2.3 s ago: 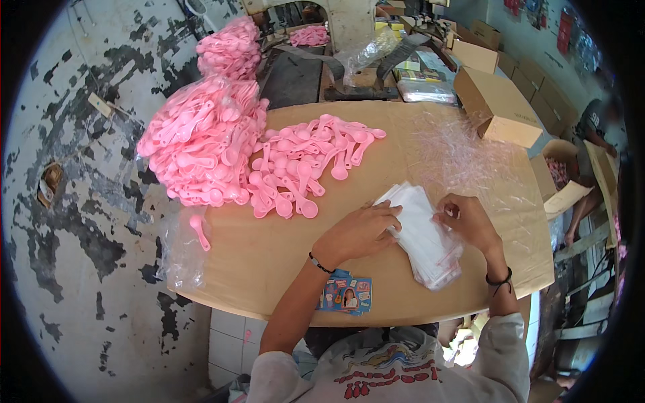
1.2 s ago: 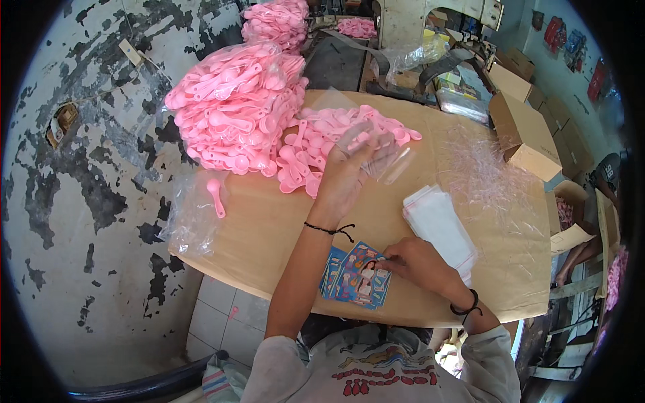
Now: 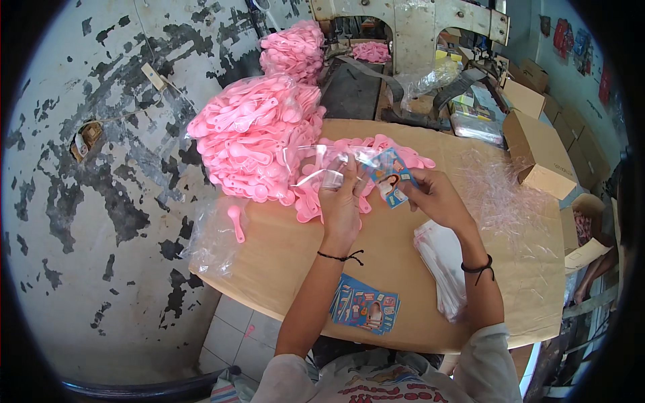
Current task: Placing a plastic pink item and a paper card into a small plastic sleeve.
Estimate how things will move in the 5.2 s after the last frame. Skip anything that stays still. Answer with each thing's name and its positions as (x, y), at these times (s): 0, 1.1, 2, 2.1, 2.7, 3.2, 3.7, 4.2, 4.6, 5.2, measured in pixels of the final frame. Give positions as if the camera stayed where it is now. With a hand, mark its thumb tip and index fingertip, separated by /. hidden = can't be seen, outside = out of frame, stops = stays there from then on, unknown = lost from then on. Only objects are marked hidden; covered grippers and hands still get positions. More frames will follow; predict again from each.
clear plastic sleeve: (328, 166) (353, 164) (325, 172) (325, 170) (338, 173) (379, 190) (413, 208) (401, 211) (402, 218) (402, 221)
blue picture card with yellow back: (391, 177) (392, 185) (309, 174) (308, 173) (323, 175) (366, 190) (384, 209) (400, 227) (400, 233) (397, 237)
pink plastic scoop: hidden hidden (385, 188) (396, 192) (421, 170) (395, 197) (412, 211) (406, 215) (410, 221) (403, 219)
left hand: (348, 162)/(350, 154) (382, 171)/(384, 171) (334, 164)/(337, 146) (329, 161)/(333, 143) (350, 169)/(352, 146) (384, 186)/(390, 165) (425, 210)/(414, 173) (393, 186)/(406, 181) (393, 190)/(407, 188) (396, 197)/(404, 190)
right hand: (401, 185)/(398, 189) (405, 192)/(400, 189) (394, 183)/(392, 177) (399, 197)/(391, 187) (434, 181)/(427, 161) (417, 192)/(413, 180) (427, 183)/(423, 175) (417, 183)/(415, 177) (408, 192)/(405, 182) (438, 160)/(437, 160)

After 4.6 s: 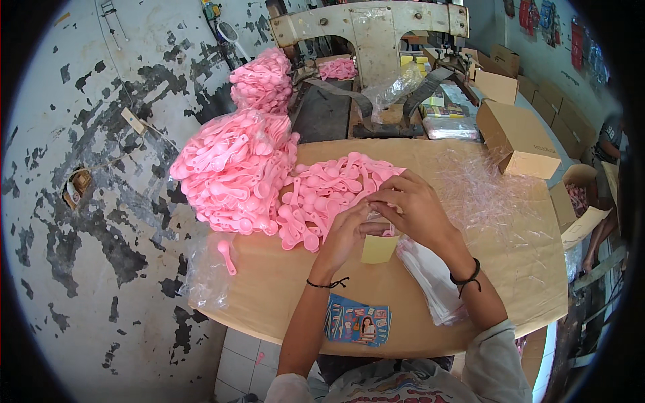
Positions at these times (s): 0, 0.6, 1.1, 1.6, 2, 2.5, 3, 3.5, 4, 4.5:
blue picture card with yellow back: (379, 248) (378, 252) (373, 245) (379, 243) (378, 239) (378, 238) (382, 235) (377, 235) (387, 234) (388, 241)
pink plastic scoop: (387, 235) (383, 233) (380, 221) (387, 221) (386, 219) (385, 217) (388, 215) hidden hidden hidden
left hand: (366, 208)/(381, 203) (372, 213)/(380, 204) (372, 213)/(378, 210) (375, 214)/(384, 211) (375, 211)/(385, 210) (373, 208)/(384, 208) (375, 206)/(388, 205) (365, 197)/(381, 204) (368, 207)/(376, 201) (370, 221)/(382, 214)
right hand: (381, 207)/(375, 199) (406, 171)/(406, 171) (491, 162)/(491, 147) (482, 171)/(474, 159) (479, 173)/(477, 167) (476, 174)/(462, 156) (449, 181)/(444, 161) (386, 206)/(384, 197) (397, 203)/(390, 198) (409, 211)/(400, 213)

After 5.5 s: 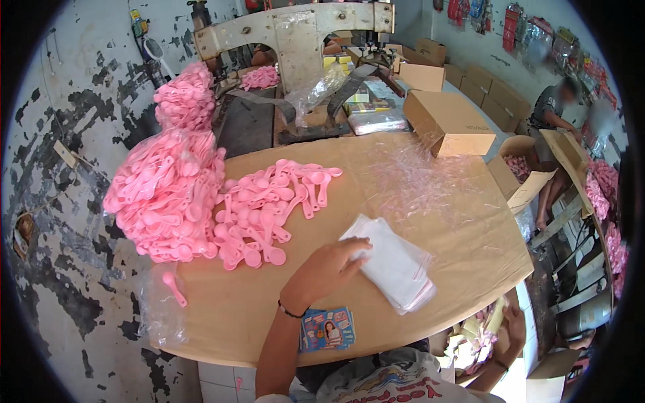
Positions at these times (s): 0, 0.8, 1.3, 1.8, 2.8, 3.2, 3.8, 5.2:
clear plastic sleeve: (391, 262) (391, 262) (393, 265) (404, 258) (283, 210) (270, 211) (283, 208) (228, 226)
blue picture card with yellow back: (331, 328) (331, 328) (331, 328) (331, 328) (331, 328) (329, 214) (312, 214) (213, 224)
left hand: (364, 260)/(366, 245) (366, 274)/(367, 262) (380, 279)/(382, 270) (379, 277)/(379, 274) (288, 198)/(289, 182) (279, 200)/(283, 190) (296, 207)/(297, 195) (228, 215)/(219, 190)
right hand: (504, 312)/(502, 310) (398, 257)/(404, 241) (405, 249)/(417, 249) (419, 231)/(419, 228) (336, 311)/(331, 289) (346, 229)/(343, 225) (320, 218)/(315, 215) (266, 234)/(275, 227)

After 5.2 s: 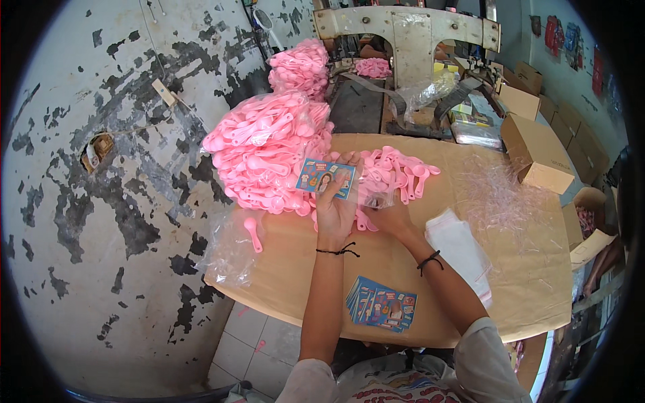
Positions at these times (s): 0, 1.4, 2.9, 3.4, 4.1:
clear plastic sleeve: (343, 183) (374, 184) (402, 200) (391, 217) (400, 204)
blue picture card with yellow back: (326, 178) (357, 184) (402, 216) (385, 231) hidden
pink plastic scoop: hidden (418, 188) (413, 198) (400, 217) hidden
left hand: (342, 175)/(337, 152) (370, 177)/(365, 158) (395, 181)/(403, 177) (393, 185)/(399, 187) (399, 192)/(400, 199)
right hand: (361, 207)/(369, 204) (436, 187)/(431, 185) (423, 171)/(422, 164) (407, 187)/(405, 179) (409, 187)/(411, 186)

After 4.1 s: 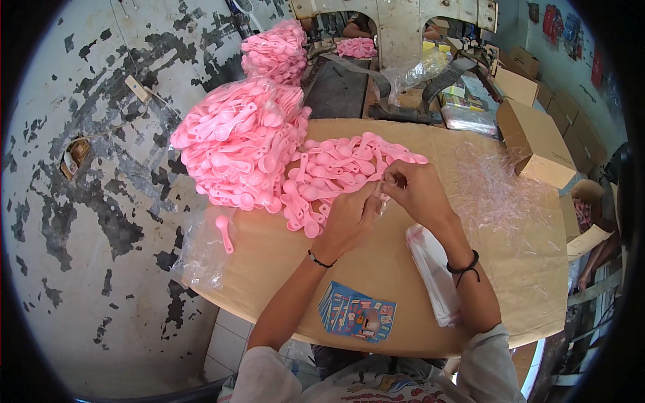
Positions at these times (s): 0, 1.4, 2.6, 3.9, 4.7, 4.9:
clear plastic sleeve: (378, 204) (372, 206) (387, 216) hidden hidden hidden
blue picture card with yellow back: hidden (371, 221) (387, 222) hidden hidden hidden
clear plastic sleeve: hidden hidden (441, 271) (459, 279) (431, 222) (382, 196)
left hand: (376, 190)/(378, 197) (367, 173)/(382, 173) (380, 209)/(369, 197) (428, 284)/(436, 277) (437, 264)/(446, 231) (391, 188)/(398, 172)
right hand: (387, 185)/(390, 182) (389, 196)/(384, 193) (413, 185)/(408, 178) (467, 263)/(473, 258) (454, 200)/(450, 206) (403, 195)/(407, 211)

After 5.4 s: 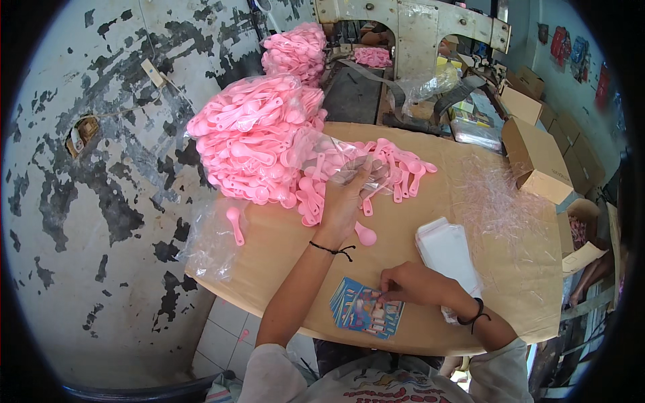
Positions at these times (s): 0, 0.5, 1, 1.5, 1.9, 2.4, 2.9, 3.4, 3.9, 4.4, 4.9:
clear plastic sleeve: (343, 164) (339, 164) (350, 159) (371, 178) (321, 154) (333, 162) (359, 173) (360, 175) (407, 164) (407, 203) (393, 216)
blue picture card with yellow back: (377, 313) (402, 181) (389, 185) (381, 187) (304, 158) (312, 163) (346, 172) (348, 174) (401, 162) (405, 221) (393, 232)
pink plastic scoop: (362, 233) (362, 233) (362, 233) (362, 233) (362, 233) (399, 188) (415, 168) (440, 165) (430, 167) (402, 195) (398, 205)
left hand: (367, 161)/(372, 158) (363, 159)/(367, 152) (390, 176)/(395, 178) (371, 168)/(389, 150) (324, 153)/(325, 131) (336, 160)/(331, 134) (360, 168)/(358, 145) (365, 174)/(362, 148) (368, 168)/(377, 152) (412, 214)/(411, 188) (388, 185)/(397, 181)
right hand: (383, 299)/(389, 289) (413, 181)/(409, 180) (405, 191)/(401, 192) (398, 189)/(391, 185) (358, 211)/(362, 206) (393, 195)/(394, 192) (428, 171)/(418, 164) (453, 165)/(442, 164) (442, 160)/(439, 157) (428, 154)/(427, 153) (411, 178)/(409, 168)

